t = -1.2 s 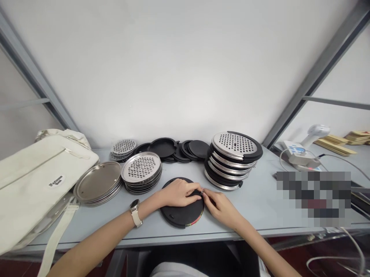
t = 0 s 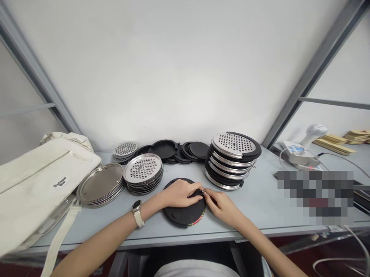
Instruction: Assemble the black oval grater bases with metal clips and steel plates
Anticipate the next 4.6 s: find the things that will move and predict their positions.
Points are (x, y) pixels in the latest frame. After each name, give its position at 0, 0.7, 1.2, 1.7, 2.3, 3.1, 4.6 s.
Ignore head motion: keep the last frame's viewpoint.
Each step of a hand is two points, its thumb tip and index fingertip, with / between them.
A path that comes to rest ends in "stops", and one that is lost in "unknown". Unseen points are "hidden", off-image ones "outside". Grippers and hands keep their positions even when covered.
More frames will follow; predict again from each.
left hand: (201, 198)/(201, 192) (201, 198)/(203, 190) (201, 198)/(203, 190) (201, 196)/(204, 189) (200, 191)/(200, 186) (199, 192)/(194, 191) (198, 193)/(194, 192)

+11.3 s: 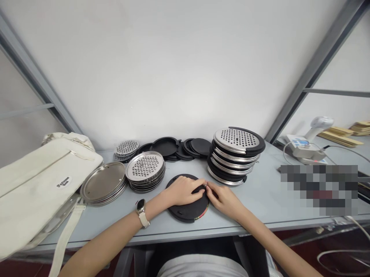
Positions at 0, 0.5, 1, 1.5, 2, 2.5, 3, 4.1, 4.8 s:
right hand: (207, 188)/(205, 193) (207, 193)/(214, 201) (206, 189)/(206, 193) (205, 188)/(207, 194) (206, 189)/(211, 197) (206, 188)/(209, 196) stops

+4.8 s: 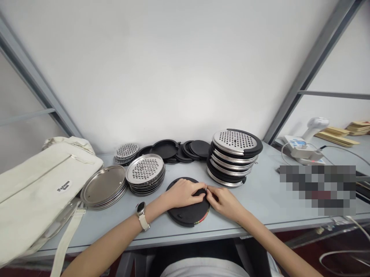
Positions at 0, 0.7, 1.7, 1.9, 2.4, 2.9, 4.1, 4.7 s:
left hand: (203, 195)/(204, 192) (201, 194)/(206, 190) (202, 197)/(199, 196) (202, 197)/(199, 196) (203, 192)/(204, 186) (203, 190)/(204, 181) (203, 188)/(202, 179) (203, 188)/(202, 184)

